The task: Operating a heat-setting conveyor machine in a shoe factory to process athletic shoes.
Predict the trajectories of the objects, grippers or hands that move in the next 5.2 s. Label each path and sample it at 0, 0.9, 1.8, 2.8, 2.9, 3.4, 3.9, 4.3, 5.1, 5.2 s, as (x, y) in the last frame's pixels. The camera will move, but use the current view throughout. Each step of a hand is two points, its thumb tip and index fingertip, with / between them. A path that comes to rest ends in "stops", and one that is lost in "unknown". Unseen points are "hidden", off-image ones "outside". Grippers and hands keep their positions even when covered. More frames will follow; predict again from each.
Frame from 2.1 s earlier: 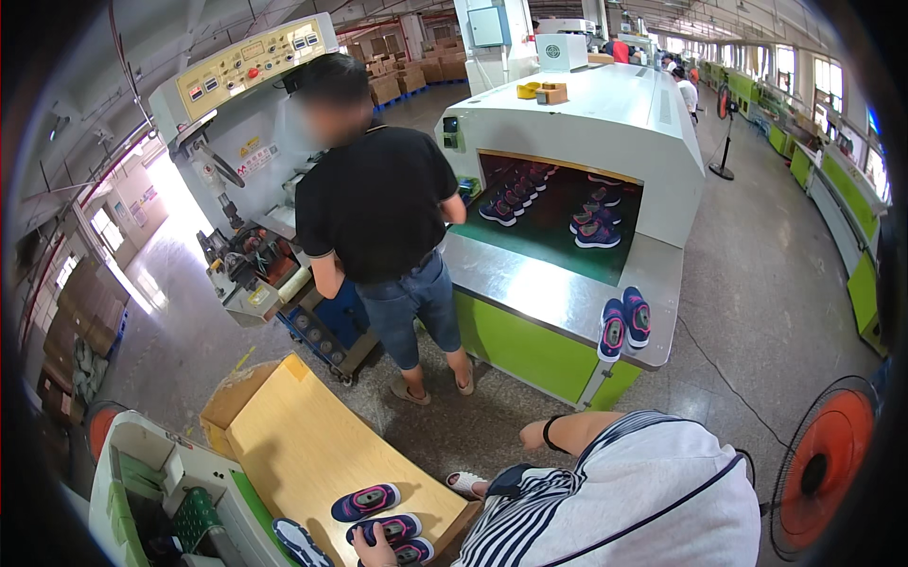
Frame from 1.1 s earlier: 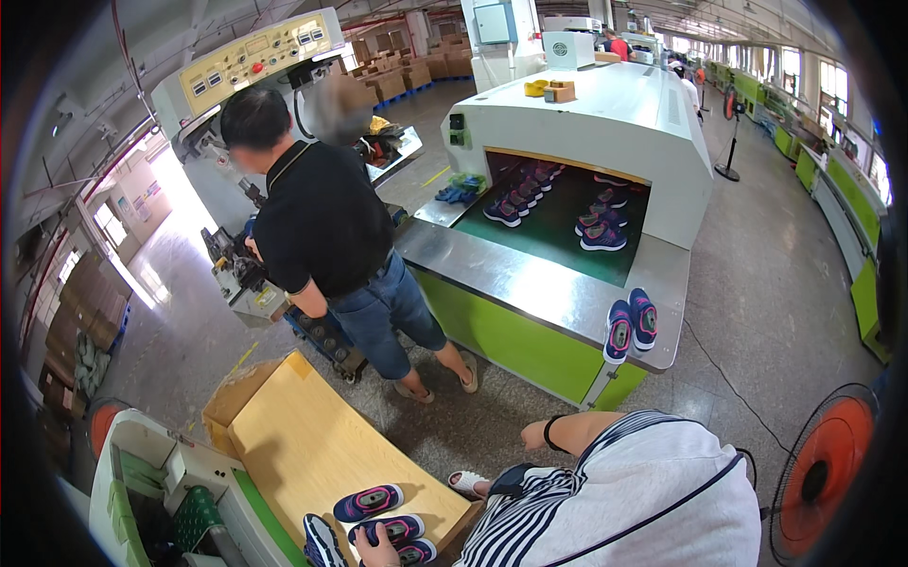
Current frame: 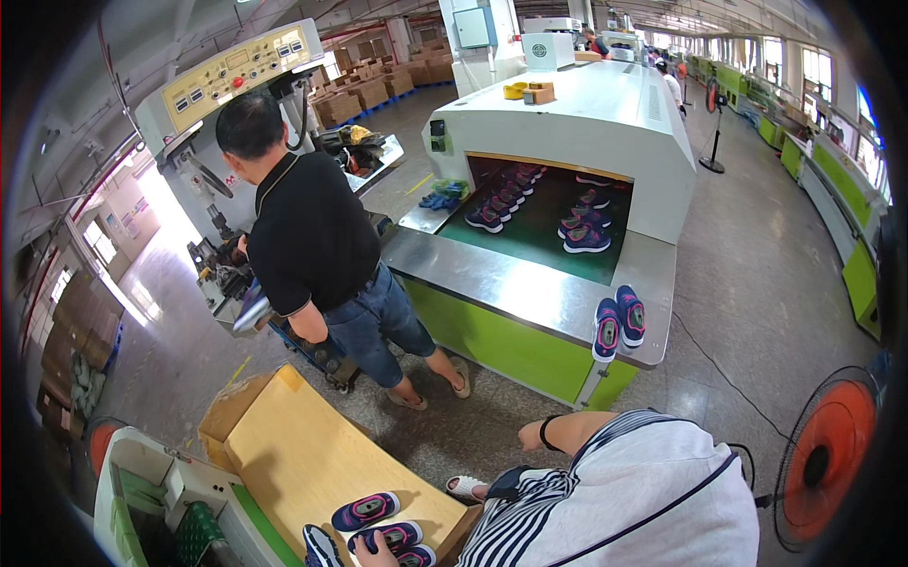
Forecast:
navy and pink sneaker: (414, 557) (414, 557) (417, 566) outside outside outside stops
navy and pink sneaker: hidden (282, 488) (289, 493) (309, 510) (232, 517) (168, 559) stops
navy and pink sneaker: (321, 547) (321, 547) (321, 547) (321, 547) (321, 547) (321, 547) (317, 560) outside outside outside
navy and pink sneaker: (366, 510) (366, 510) (366, 510) (366, 510) (366, 510) (366, 510) (366, 510) (366, 510) (375, 538) (371, 536)
left hand: (376, 533)/(365, 536) (388, 529)/(367, 534) (371, 545)/(370, 543) outside outside outside outside outside/(349, 563) outside outside

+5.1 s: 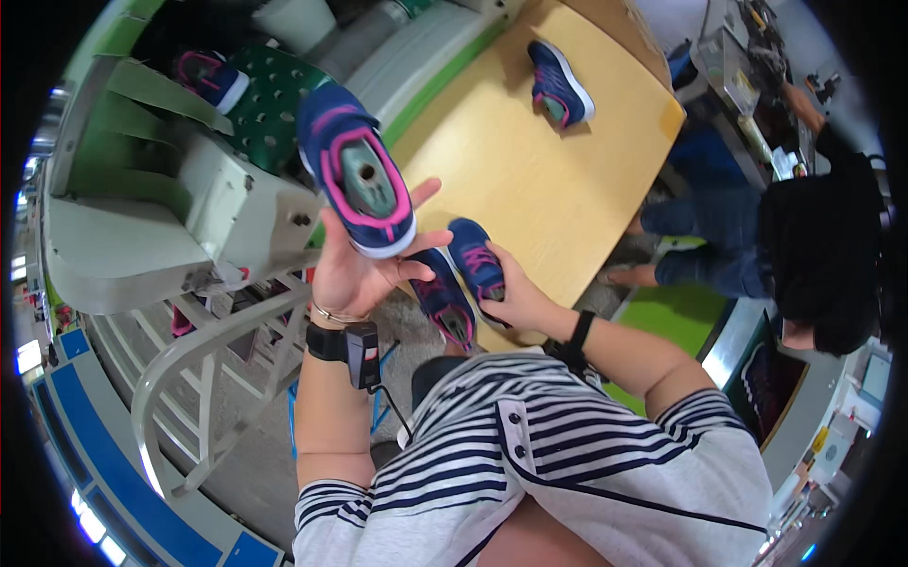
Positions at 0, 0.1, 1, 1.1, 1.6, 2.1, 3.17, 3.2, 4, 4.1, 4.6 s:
navy and pink sneaker: (355, 167) (310, 134) (199, 67) stops
navy and pink sneaker: (478, 266) (483, 263) outside stops
navy and pink sneaker: (441, 299) (441, 299) (441, 299) (435, 298) (449, 288) (453, 284) (440, 274) (440, 274) (440, 274) (440, 274) (451, 288)
navy and pink sneaker: (560, 84) (560, 84) (560, 84) (560, 84) (560, 84) (560, 84) (521, 48) (525, 59) outside stops
navy and pink sneaker: hidden hidden (516, 78) (516, 78) (491, 56) (509, 101) (468, 174) (471, 172) (246, 89) (244, 74) (244, 74)
left hand: (324, 200)/(402, 173) (269, 174)/(347, 128) (401, 288)/(390, 275) (428, 304)/(416, 299) (443, 294)/(435, 285) (454, 288)/(439, 275) (502, 223)/(446, 181) (501, 221)/(446, 180) (275, 74)/(207, 101) (310, 110)/(235, 109) (461, 277)/(425, 245)
right hand: (482, 304)/(490, 245) (490, 288)/(498, 236) (479, 275)/(463, 244) (511, 307)/(498, 277) (448, 81)/(469, 57) (501, 142)/(517, 101) (526, 62)/(539, 39) (529, 78)/(540, 51) outside (390, 11)/outside (486, 251)/(483, 227)

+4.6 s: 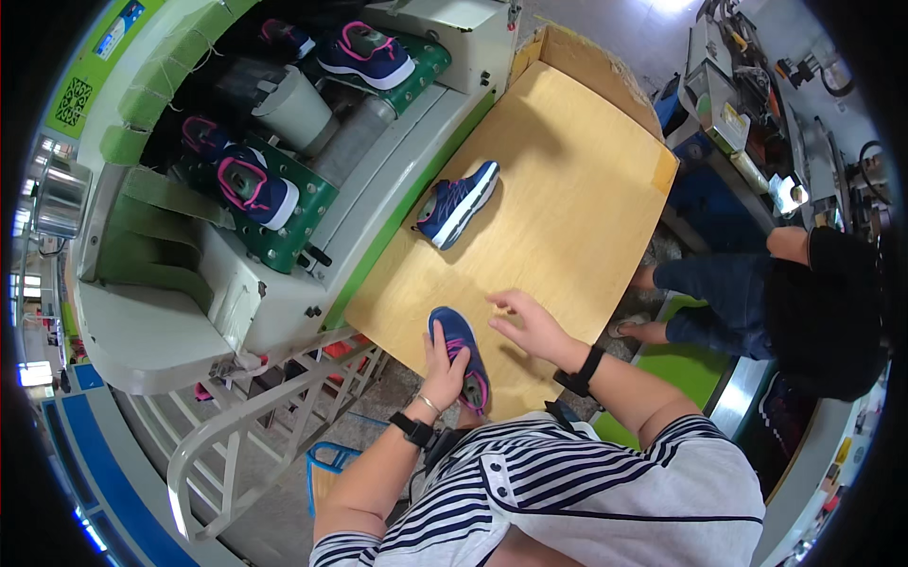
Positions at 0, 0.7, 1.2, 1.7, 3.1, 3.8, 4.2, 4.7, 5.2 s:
navy and pink sneaker: (460, 360) (518, 328) (509, 322) (522, 329) (514, 333) (533, 326) (530, 318) (531, 311) (538, 317)
navy and pink sneaker: (458, 206) (464, 221) (472, 281) (485, 357) (490, 365) stops
navy and pink sneaker: hidden hidden hidden hidden (456, 249) (448, 251) (412, 290) (446, 342) (446, 344)
left hand: (468, 351)/(433, 320) (452, 263)/(429, 218) (491, 307)/(460, 263) (487, 377)/(462, 321) (472, 253)/(448, 217) (460, 240)/(403, 252) (421, 306)/(387, 266) (481, 354)/(441, 309) (503, 384)/(489, 329)
right hand: (489, 328)/(487, 304) (509, 381)/(527, 323) (499, 356)/(522, 311) (515, 357)/(538, 321) (507, 377)/(536, 334) (517, 362)/(539, 322) (523, 347)/(545, 309) (528, 339)/(548, 303) (532, 342)/(553, 307)

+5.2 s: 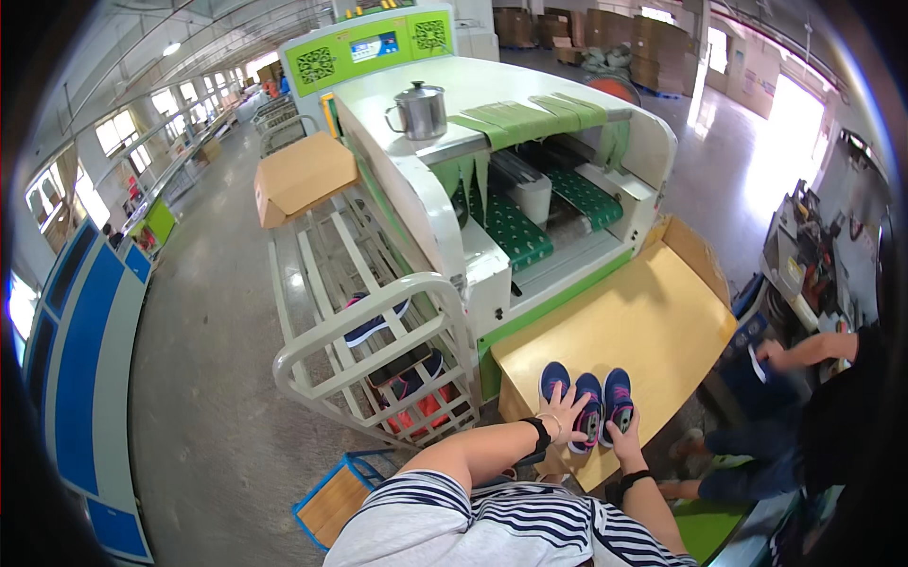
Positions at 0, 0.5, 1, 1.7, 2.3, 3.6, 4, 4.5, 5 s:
navy and pink sneaker: (617, 405) (615, 403) (617, 408) (613, 410) (613, 410) (592, 180) (570, 178) stops
navy and pink sneaker: (756, 364) (756, 364) (756, 364) (652, 293) (608, 351) (517, 209) stops
navy and pink sneaker: hidden hidden hidden hidden hidden (617, 309) (614, 302) (613, 332) (574, 278)
left hand: (583, 440)/(587, 394) (579, 440)/(582, 393) (594, 413)/(584, 387) (593, 407)/(580, 391) (584, 347)/(590, 354) (596, 411)/(593, 381) (594, 408)/(588, 384) (588, 385)/(578, 367) (545, 286)/(580, 298)
right hand: (608, 424)/(629, 403) (603, 423)/(626, 403) (612, 415)/(627, 406) (654, 313)/(670, 307) (629, 383)/(630, 372) (599, 202)/(611, 174) (612, 305)/(630, 294) (604, 347)/(614, 339) (570, 433)/(592, 400)

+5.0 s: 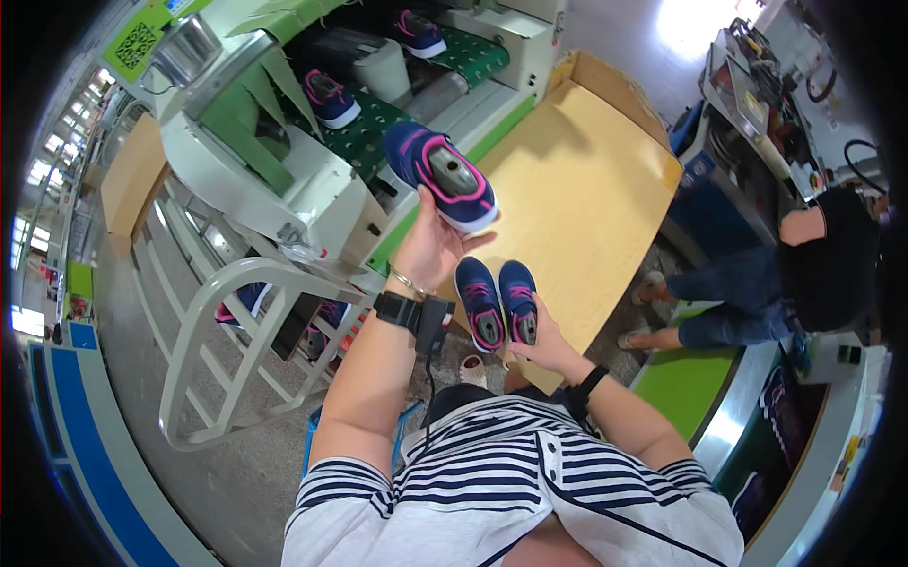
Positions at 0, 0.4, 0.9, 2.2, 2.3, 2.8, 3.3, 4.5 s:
navy and pink sneaker: (519, 302) (541, 269) (446, 41) (406, 24) stops
navy and pink sneaker: (480, 302) (480, 302) (480, 302) (480, 302) (480, 302) (480, 302) (499, 303) (426, 31)
navy and pink sneaker: (441, 176) (376, 137) (313, 108) stops
navy and pink sneaker: hidden hidden (709, 174) (537, 261) (542, 269) (447, 263) (415, 189) (317, 109)
left hand: (413, 187)/(470, 186) (348, 151)/(393, 147) (370, 192)/(406, 181) (506, 282)/(497, 271) (512, 276)/(496, 258) (437, 262)/(484, 257) (373, 189)/(439, 175) (488, 334)/(449, 282)
right hand: (509, 341)/(526, 292) (556, 271)/(565, 249) (466, 55)/(471, 28) (554, 287)/(564, 235) (557, 296)/(570, 246) (536, 255)/(543, 221) (509, 328)/(516, 284) (504, 198)/(512, 168)

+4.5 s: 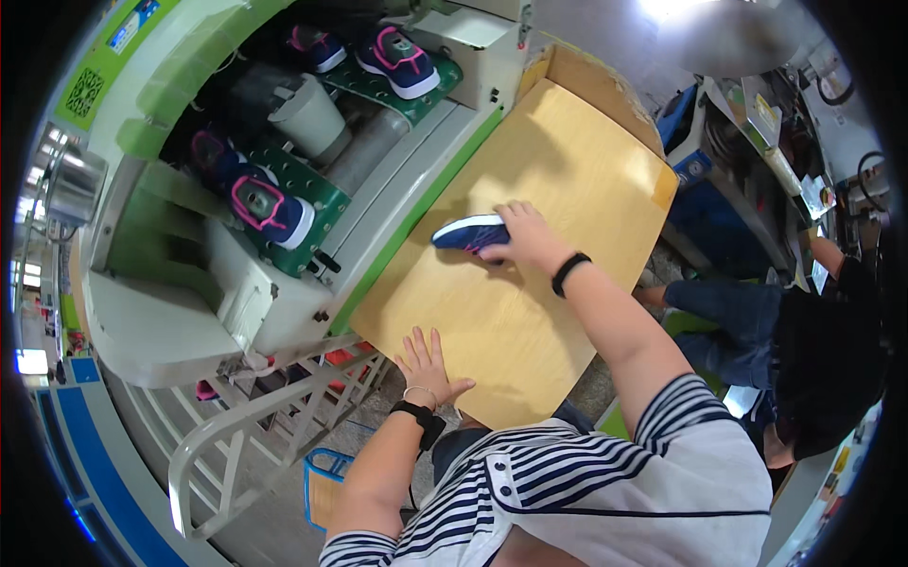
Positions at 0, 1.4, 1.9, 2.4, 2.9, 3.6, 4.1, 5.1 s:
navy and pink sneaker: (472, 234) (545, 336) (534, 363) stops
right hand: (481, 249)/(490, 208) (548, 367)/(568, 334) (530, 375)/(553, 356) (531, 374)/(553, 356) unknown

